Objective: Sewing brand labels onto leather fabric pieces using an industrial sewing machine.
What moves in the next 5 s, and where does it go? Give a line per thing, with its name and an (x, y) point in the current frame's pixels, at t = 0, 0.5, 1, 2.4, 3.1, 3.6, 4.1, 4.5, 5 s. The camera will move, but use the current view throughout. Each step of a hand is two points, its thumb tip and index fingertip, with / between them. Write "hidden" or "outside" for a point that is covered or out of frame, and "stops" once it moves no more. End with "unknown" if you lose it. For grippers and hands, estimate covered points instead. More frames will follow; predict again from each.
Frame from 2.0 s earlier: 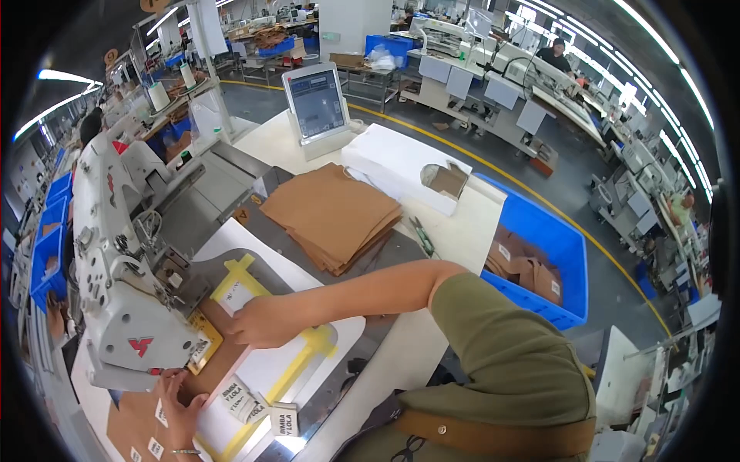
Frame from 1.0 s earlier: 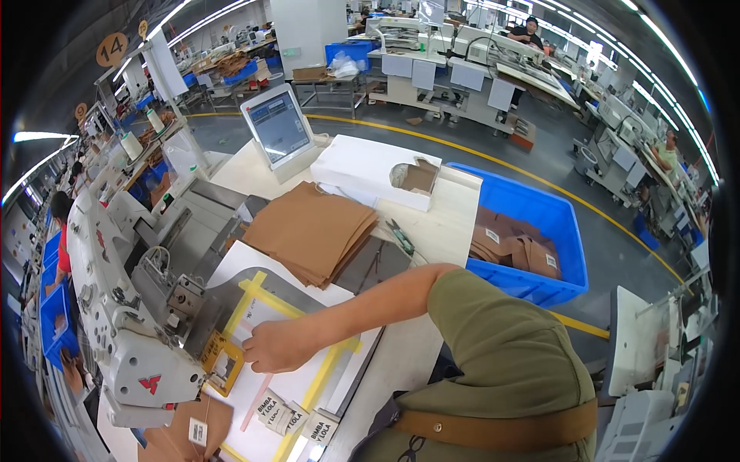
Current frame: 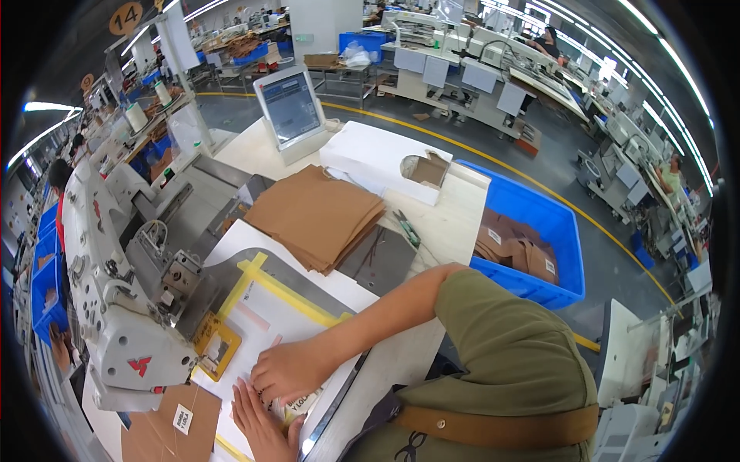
brown leather piece: (183, 420) (183, 420) (183, 420) (185, 411) (177, 416) (177, 416) (177, 416) (178, 404) (171, 413)
brown leather piece: (313, 213) (313, 213) (313, 213) (302, 212) (290, 204) (260, 277) (233, 327) (230, 352) (232, 353)
stack of white brand labels: (275, 402) (276, 392) (280, 399) (262, 394) stops
left hand: (294, 412)/(250, 384) (289, 411)/(256, 385) (286, 410)/(262, 387) (195, 422)/(174, 406) (232, 427)/(218, 407) (269, 362)/(247, 333) (237, 388)/(236, 378) (207, 416)/(177, 399) (192, 427)/(166, 412)
right hand: (287, 405)/(271, 398) (283, 388)/(272, 387) (287, 392)/(275, 388) (334, 235)/(328, 234) (294, 219)/(295, 213) (281, 340)/(275, 339) (288, 318)/(276, 315) (294, 343)/(264, 326) (296, 346)/(266, 327)

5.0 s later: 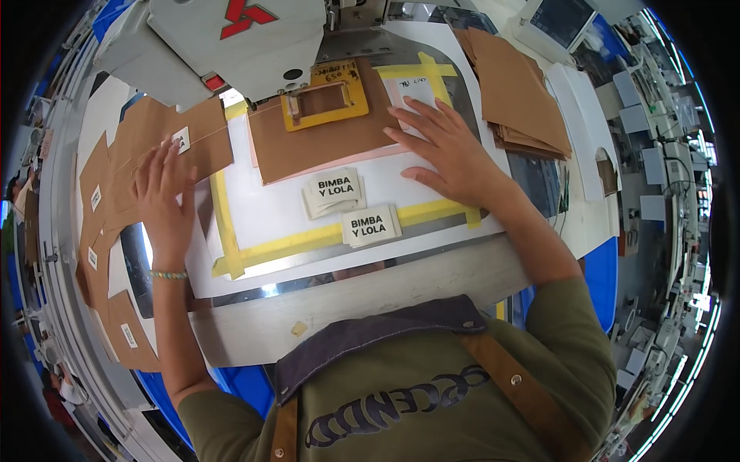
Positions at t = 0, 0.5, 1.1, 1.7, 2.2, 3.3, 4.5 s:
white brand label: hidden (332, 188) (332, 188) (332, 188) (331, 187) (319, 108) (313, 108)
left hand: (194, 172)/(178, 138) (286, 211)/(282, 164) (273, 204)/(268, 160) unknown
right hand: (404, 176)/(390, 131) (410, 181)/(389, 134) (412, 164)/(401, 118) (412, 184)/(392, 144) (360, 201)/(356, 184) (344, 121)/(338, 109) (343, 129)/(330, 112)

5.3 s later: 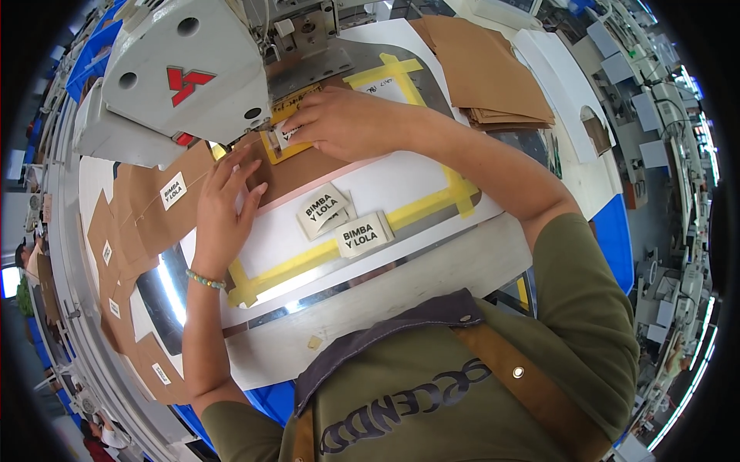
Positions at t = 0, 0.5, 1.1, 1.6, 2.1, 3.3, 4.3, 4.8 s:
brown leather piece: (296, 156) (296, 156) (296, 156) (296, 156) (296, 156) (296, 156) (318, 143) (215, 176)
white brand label: (286, 135) (284, 125) (291, 117) (278, 131) (271, 139) (266, 127) (266, 127) (208, 175)
left hand: (257, 188)/(255, 165) (253, 189)/(251, 162) (265, 184)/(257, 149) (277, 175)/(273, 139) (280, 175)/(282, 142) (240, 181)/(225, 153) (259, 188)/(253, 160) (180, 221)/(178, 217)
right hand: (317, 144)/(299, 142) (307, 146)/(291, 132) (376, 79)/(365, 65) (389, 67)/(380, 58) (388, 69)/(381, 65) (351, 143)/(328, 127) (510, 95)/(499, 70) (477, 108)/(478, 94)

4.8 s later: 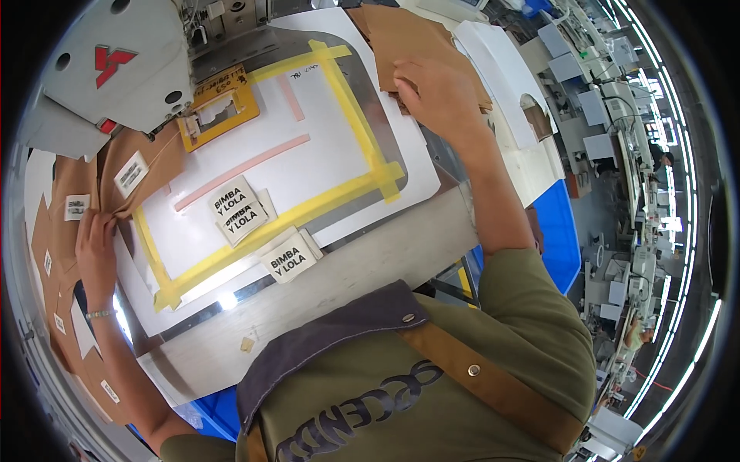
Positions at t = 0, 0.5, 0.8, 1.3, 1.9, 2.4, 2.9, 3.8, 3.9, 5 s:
brown leather piece: (136, 173) (121, 177) stops
brown leather piece: (419, 52) (400, 45) (411, 47) (323, 73) (233, 128) (229, 135) stops
white brand label: (132, 173) (116, 174) stops
right hand: (397, 91)/(399, 77) (397, 68)/(402, 59) (391, 69)/(393, 63) (281, 126)/(278, 120) (277, 155)/(271, 123) (292, 174)/(274, 118) (311, 169)/(288, 118) (313, 171)/(286, 131) (313, 172)/(287, 131) (309, 182)/(284, 139)

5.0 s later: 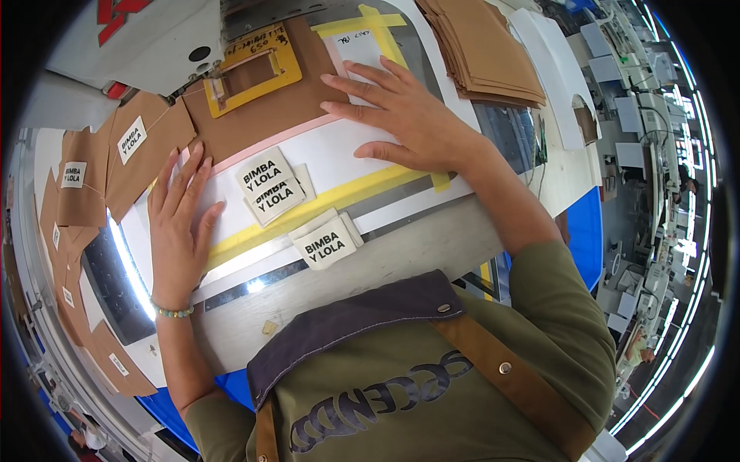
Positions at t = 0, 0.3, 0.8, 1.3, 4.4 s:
brown leather piece: (257, 98) (260, 98) (242, 105) stops
white brand label: (261, 173) (261, 173) (261, 173) (234, 137) (228, 79)
left hand: (208, 203)/(205, 162) (210, 203)/(207, 162) (181, 213)/(177, 174) outside unknown

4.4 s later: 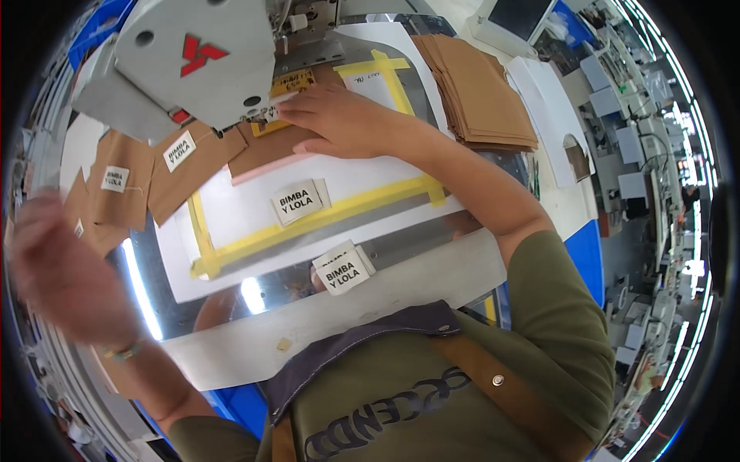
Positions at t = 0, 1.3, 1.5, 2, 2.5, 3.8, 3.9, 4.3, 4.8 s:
brown leather piece: (283, 136) (283, 136) (283, 136) (283, 136) (283, 136) (271, 140) (245, 145) (174, 165) (169, 165)
white brand label: (273, 112) (263, 129) (262, 128) (262, 120) (257, 121) (273, 119) (234, 134) (164, 164) (160, 163)
stack of white brand labels: (343, 268) (343, 268) (343, 268) (346, 308) (337, 314) (293, 191) stops
right hand: (304, 143)/(290, 112) (393, 85)/(387, 79) (388, 92)/(381, 82) (363, 303)/(348, 301) (358, 308)/(347, 306) (339, 190)/(321, 180) (343, 184)/(325, 173) (350, 175)/(349, 165) (484, 112)/(487, 98)

